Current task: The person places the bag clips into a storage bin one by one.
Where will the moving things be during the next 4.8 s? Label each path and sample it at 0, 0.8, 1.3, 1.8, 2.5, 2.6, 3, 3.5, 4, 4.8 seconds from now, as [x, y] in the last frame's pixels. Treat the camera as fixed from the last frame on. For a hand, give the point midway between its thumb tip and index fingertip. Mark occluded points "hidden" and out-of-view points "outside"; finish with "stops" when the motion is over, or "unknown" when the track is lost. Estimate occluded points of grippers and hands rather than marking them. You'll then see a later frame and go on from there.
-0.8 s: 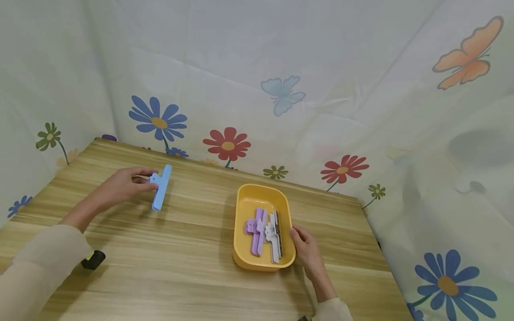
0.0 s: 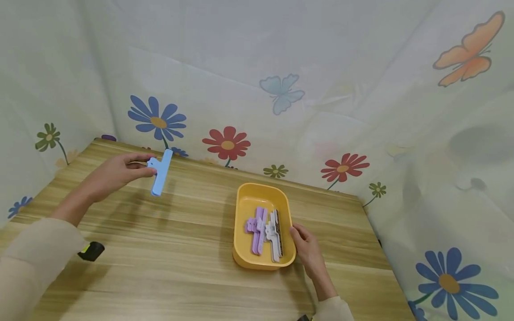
light blue bag clip: [161, 171] [161, 154] [161, 151] [167, 153] [185, 162] [187, 163] [198, 166] [210, 168] [218, 172] [229, 178]
left hand: [152, 163] [151, 146] [151, 143] [156, 145] [175, 154] [178, 155] [189, 159] [200, 162] [209, 165] [220, 170]

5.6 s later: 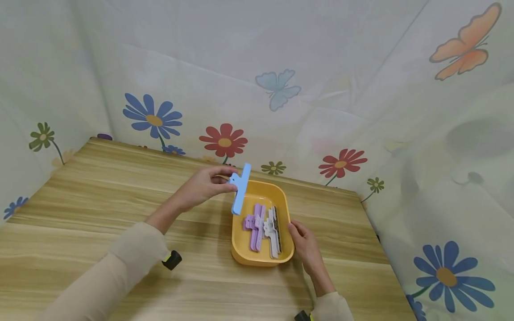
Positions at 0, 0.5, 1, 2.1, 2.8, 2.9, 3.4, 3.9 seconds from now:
light blue bag clip: [240, 187] [243, 193] [243, 199] [239, 212] [239, 215] [239, 216] [240, 226] [240, 226]
left hand: [234, 180] [236, 185] [238, 191] [237, 203] [239, 207] [239, 207] [236, 207] [224, 203]

